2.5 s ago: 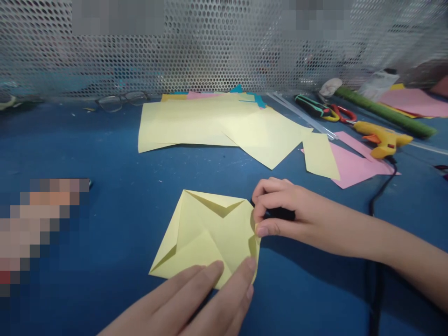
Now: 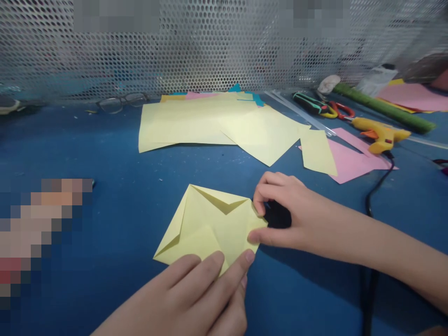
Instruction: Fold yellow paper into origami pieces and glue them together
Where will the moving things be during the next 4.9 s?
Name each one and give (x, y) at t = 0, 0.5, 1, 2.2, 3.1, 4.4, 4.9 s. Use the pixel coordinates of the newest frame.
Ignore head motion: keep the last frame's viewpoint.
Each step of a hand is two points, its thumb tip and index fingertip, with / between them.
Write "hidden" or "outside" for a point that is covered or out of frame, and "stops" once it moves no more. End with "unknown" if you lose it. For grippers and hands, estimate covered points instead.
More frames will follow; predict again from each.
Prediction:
folded yellow origami paper: (213, 234) (213, 234) (209, 234) (253, 275) (242, 281) stops
left hand: (226, 293)/(239, 287) (227, 295)/(239, 290) (214, 321)/(232, 304) unknown
right hand: (245, 234)/(265, 220) (251, 219)/(257, 221) (249, 241)/(246, 236) (249, 268)/(228, 225) (251, 218)/(249, 232) (245, 222)/(235, 216) (245, 233)/(228, 227)

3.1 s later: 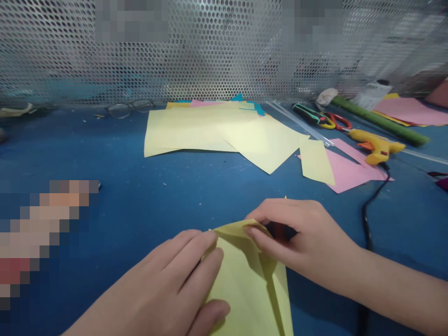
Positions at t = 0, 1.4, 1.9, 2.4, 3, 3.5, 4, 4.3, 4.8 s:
left hand: (225, 291)/(223, 263) (201, 317)/(218, 253) unknown
right hand: (251, 224)/(249, 237) (245, 228)/(236, 221) (245, 239)/(229, 232) (250, 240)/(226, 232) (246, 236)/(221, 228) (249, 241)/(222, 228) (258, 228)/(230, 230) (254, 233)/(233, 231) (255, 238)/(255, 249)

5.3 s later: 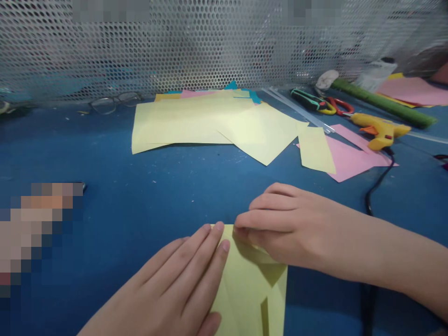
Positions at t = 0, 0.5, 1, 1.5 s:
left hand: (218, 297)/(231, 247) (222, 298)/(232, 248) (224, 298)/(236, 250) (227, 313)/(236, 255)
right hand: (250, 242)/(254, 246) (252, 244)/(253, 247) (254, 243)/(265, 255) (251, 237)/(236, 226)

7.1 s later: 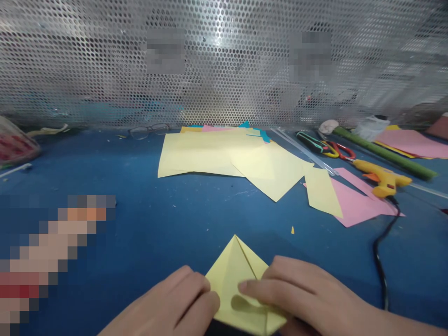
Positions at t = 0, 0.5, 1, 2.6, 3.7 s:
folded yellow origami paper: hidden (236, 276) (241, 273) (245, 270) (240, 278)

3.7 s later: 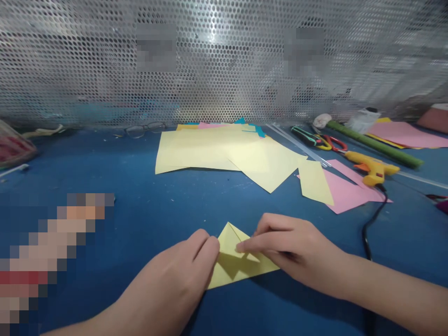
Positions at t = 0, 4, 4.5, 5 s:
folded yellow origami paper: (234, 259) (240, 268) (230, 239) (226, 245)
yellow hot glue gun: (372, 167) hidden (389, 138) (317, 156)
left hand: (185, 263)/(211, 277) (194, 290)/(225, 262) (202, 272)/(211, 231) (201, 278)/(209, 234)

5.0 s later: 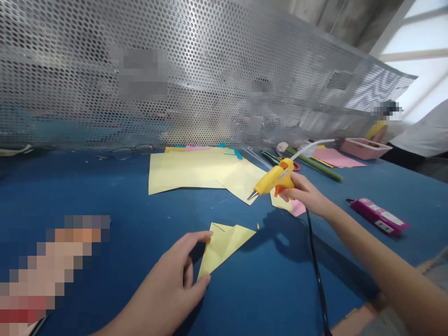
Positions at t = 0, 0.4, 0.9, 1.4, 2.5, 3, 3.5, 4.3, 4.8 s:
yellow hot glue gun: (276, 178) (270, 198) (246, 222) (247, 223) (261, 225) (255, 226) (248, 226) (256, 223) (258, 219)
left hand: (209, 269)/(208, 241) (205, 265)/(201, 265) (209, 259)/(210, 266) (208, 260)/(208, 269) stops
right hand: (272, 186)/(268, 182) (256, 206)/(253, 198) (239, 221)/(240, 211) (240, 219)/(240, 211) (254, 211)/(257, 216) (250, 213)/(252, 217) (247, 212)/(246, 217) (254, 212)/(255, 217) (257, 207)/(256, 213)

